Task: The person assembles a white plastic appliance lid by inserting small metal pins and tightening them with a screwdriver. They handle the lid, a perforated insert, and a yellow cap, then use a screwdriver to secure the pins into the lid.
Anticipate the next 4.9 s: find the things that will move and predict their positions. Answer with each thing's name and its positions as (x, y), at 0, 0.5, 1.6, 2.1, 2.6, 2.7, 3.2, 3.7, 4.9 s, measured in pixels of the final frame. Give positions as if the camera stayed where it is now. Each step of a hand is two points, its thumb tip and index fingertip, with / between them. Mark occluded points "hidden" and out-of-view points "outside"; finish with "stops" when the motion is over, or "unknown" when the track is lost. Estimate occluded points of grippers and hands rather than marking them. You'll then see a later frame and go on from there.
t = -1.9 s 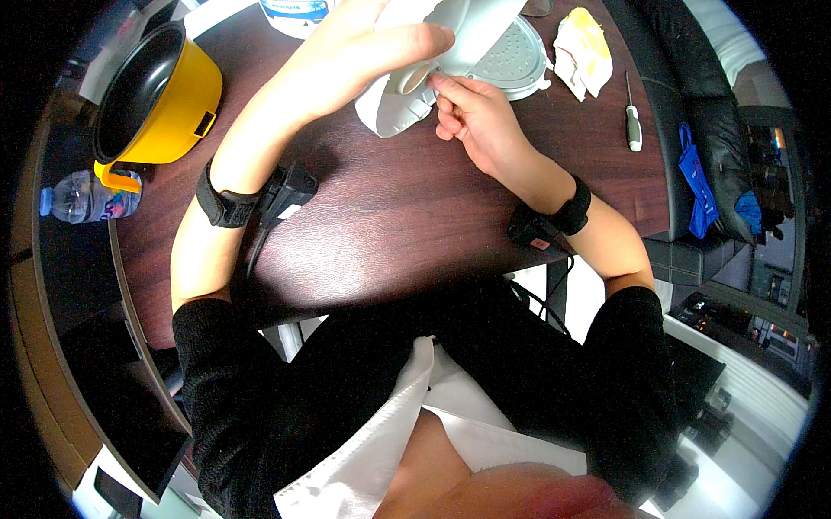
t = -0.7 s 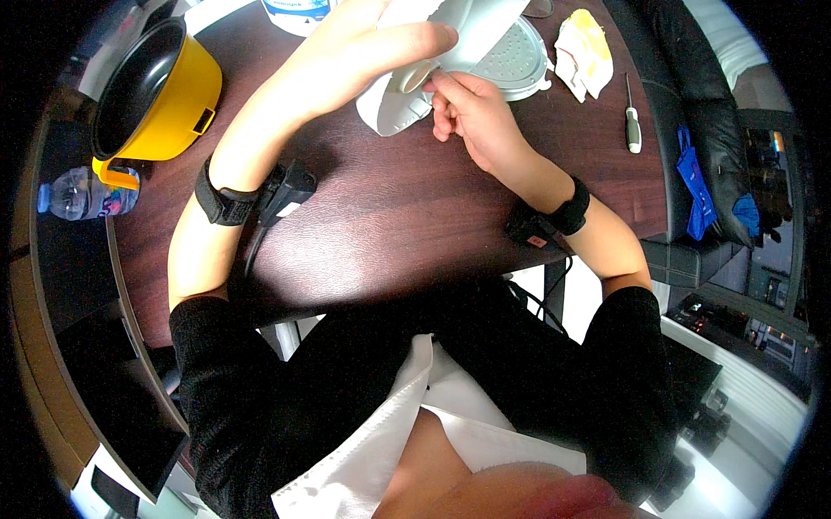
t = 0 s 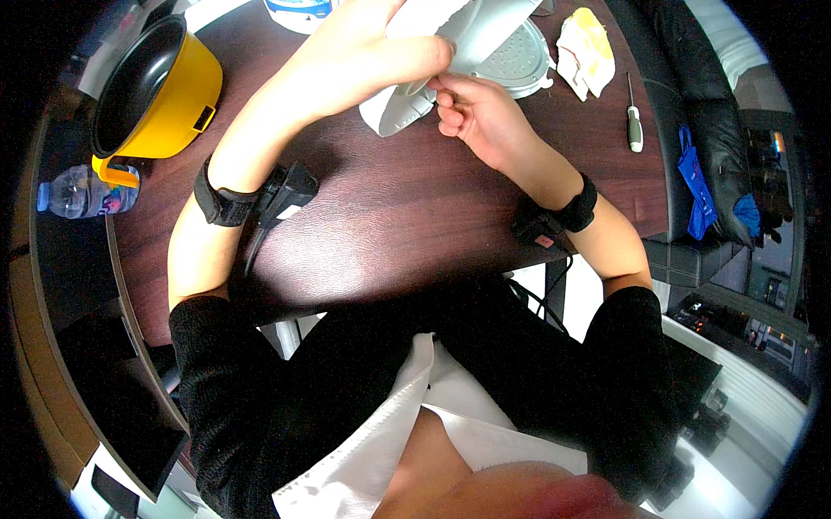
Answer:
white plastic appliance lid: (452, 42) (457, 39) (457, 42) (458, 39) (456, 40) (443, 40) (425, 47) (414, 57) (437, 52)
left hand: (450, 57)/outside (449, 59)/outside (450, 48)/outside (446, 42)/outside (435, 34)/(459, 7) (420, 28)/(446, 5) (352, 12)/(373, 3) outside outside
right hand: (444, 71)/(433, 88) (442, 72)/(423, 93) (446, 75)/(431, 92) (439, 79)/(427, 99) (445, 74)/(431, 87) (445, 70)/(433, 80) (472, 78)/(476, 90) (474, 101)/(481, 93) (470, 76)/(476, 74)

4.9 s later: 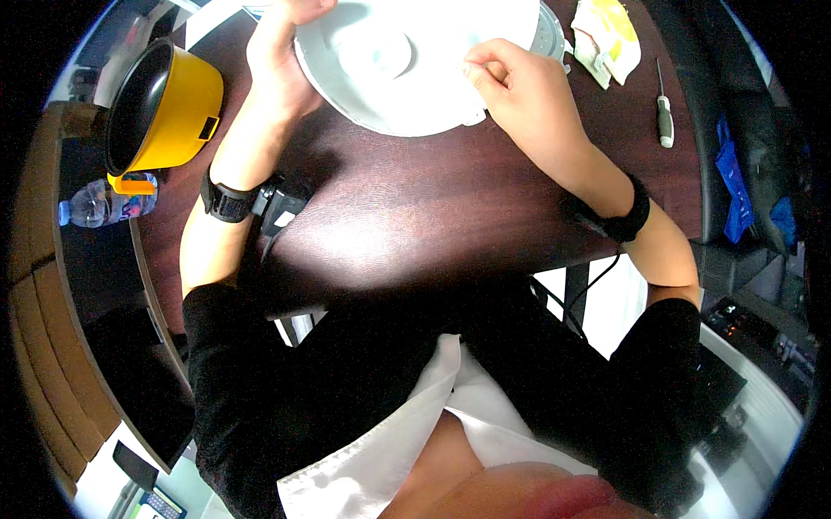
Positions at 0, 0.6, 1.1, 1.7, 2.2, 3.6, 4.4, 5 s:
white plastic appliance lid: (418, 47) (422, 32) (427, 22) (416, 8) (409, 9) (396, 18) (383, 14) (380, 17)
screwdriver with grey and white handle: (663, 109) (663, 109) (663, 109) (663, 109) (663, 109) (665, 109) (536, 94) (522, 81)
left hand: (302, 5)/outside (336, 9)/outside (368, 26)/outside (382, 41)/outside (375, 20)/outside (342, 9)/outside (351, 3)/outside outside
right hand: (466, 68)/(474, 65) (460, 68)/(479, 75) (451, 62)/(461, 73) (449, 42)/(442, 69) (448, 50)/(447, 66) (654, 111)/(676, 118) (544, 114)/(558, 91) (523, 101)/(536, 72)

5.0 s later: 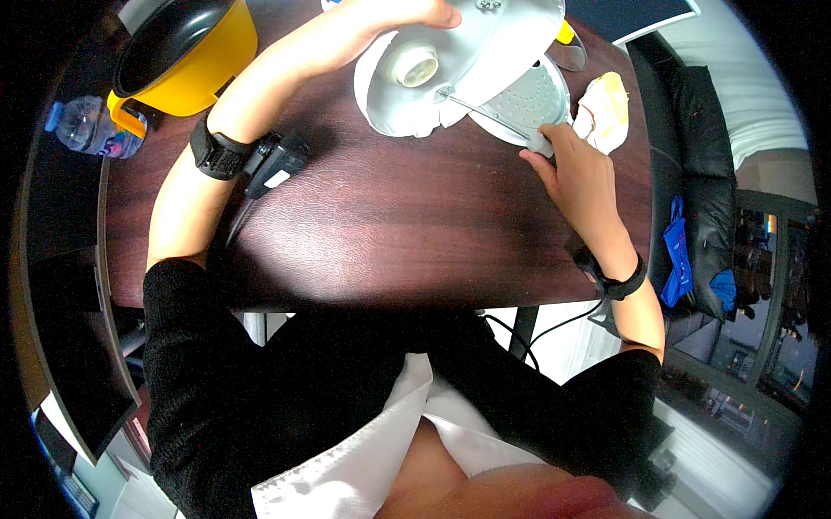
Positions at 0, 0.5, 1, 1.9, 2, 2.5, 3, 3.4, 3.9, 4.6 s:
white plastic appliance lid: (458, 49) (460, 53) (459, 53) (474, 77) (474, 74) (479, 81) (482, 80) (495, 72) (468, 44) (476, 57)
screwdriver with grey and white handle: (535, 140) (536, 138) (498, 173) (567, 158) (567, 165) (562, 180) (563, 178) (559, 168) (538, 159) (523, 166)
left hand: (452, 16)/(461, 10) (460, 15)/(479, 3) (442, 30)/(459, 22) outside outside outside outside outside/(424, 2) (423, 20)/(438, 10) (467, 24)/(477, 5)
right hand: (525, 156)/(544, 134) (522, 147)/(552, 139) (487, 178)/(498, 200) (556, 131)/(539, 155) (558, 130)/(527, 158) (545, 152)/(519, 163) (546, 150)/(526, 164) (536, 138)/(521, 147) (527, 176)/(526, 155) (513, 180)/(510, 149)

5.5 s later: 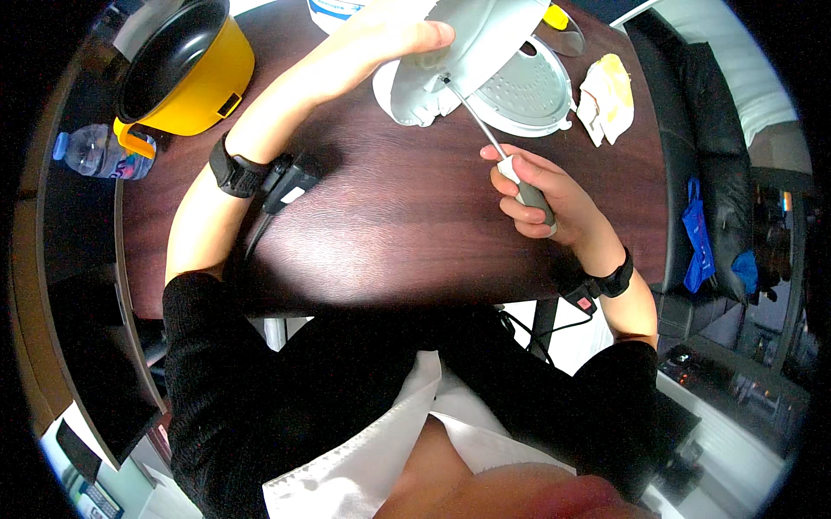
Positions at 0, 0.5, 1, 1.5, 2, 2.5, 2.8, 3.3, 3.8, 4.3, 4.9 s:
white plastic appliance lid: (460, 42) (454, 47) (456, 43) (450, 45) (451, 48) (454, 55) (448, 48) (444, 38) (444, 59) (441, 62) hidden
screwdriver with grey and white handle: (506, 163) (524, 143) (485, 175) (527, 154) (528, 143) (530, 136) (488, 167) (501, 162) (524, 155) (524, 149) (496, 171)
left hand: (447, 37)/outside outside (425, 11)/outside outside (415, 1)/outside (427, 13)/outside (423, 6)/outside outside outside outside unknown
right hand: (516, 155)/(483, 159) (511, 156)/(535, 147) (493, 156)/(477, 196) (517, 162)/(531, 157) (520, 153)/(534, 145) (516, 150)/(546, 145) (480, 171)/(491, 188) (502, 156)/(493, 182) (527, 172)/(534, 151) (525, 160)/(534, 154) (502, 168)/(487, 192)

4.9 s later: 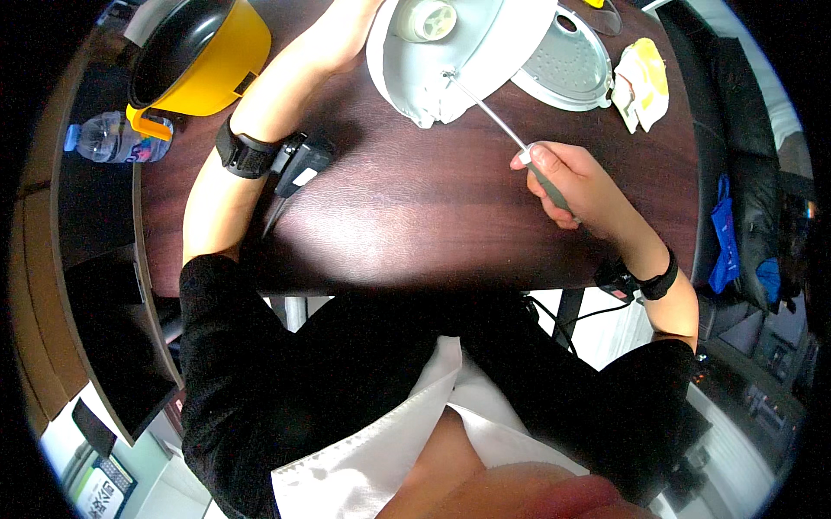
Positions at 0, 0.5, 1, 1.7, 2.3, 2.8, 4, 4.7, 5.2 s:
white plastic appliance lid: hidden hidden hidden (469, 44) (497, 31) (498, 25) (431, 26) (446, 31) (443, 30)
screwdriver with grey and white handle: (526, 153) (521, 156) (554, 120) (586, 137) (591, 148) (593, 145) (551, 153) (528, 133) (528, 134)
right hand: (533, 150)/(517, 174) (532, 150)/(516, 176) (550, 130)/(566, 126) (573, 159)/(594, 148) (577, 107)/(553, 121) (580, 111)/(560, 111) (553, 174)/(546, 139) (534, 150)/(535, 126) (533, 152)/(537, 123)

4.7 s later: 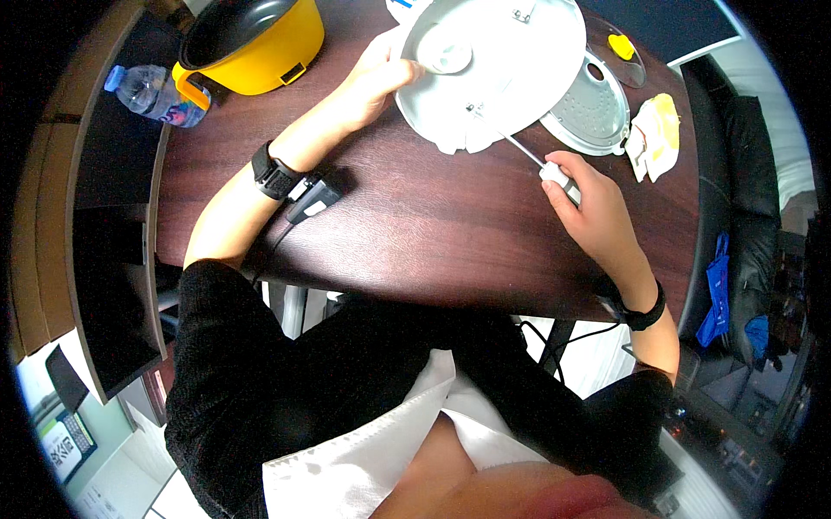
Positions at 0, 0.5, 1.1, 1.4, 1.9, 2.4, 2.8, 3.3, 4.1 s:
screwdriver with grey and white handle: (545, 167) (545, 168) (538, 167) (527, 163) (537, 169) (536, 178) (539, 172) (539, 172) (521, 191)
left hand: (424, 74)/(448, 37) (409, 46)/outside (444, 57)/outside (459, 19)/outside (416, 27)/(455, 15) (431, 29)/(461, 29) (433, 31)/(457, 28) (438, 32)/(465, 17) (445, 22)/(470, 5)
right hand: (549, 184)/(552, 161) (547, 185)/(555, 159) (540, 186)/(547, 155) (531, 182)/(535, 150) (542, 184)/(546, 156) (547, 195)/(546, 167) (551, 188)/(549, 160) (549, 191)/(548, 162) (524, 203)/(510, 187)

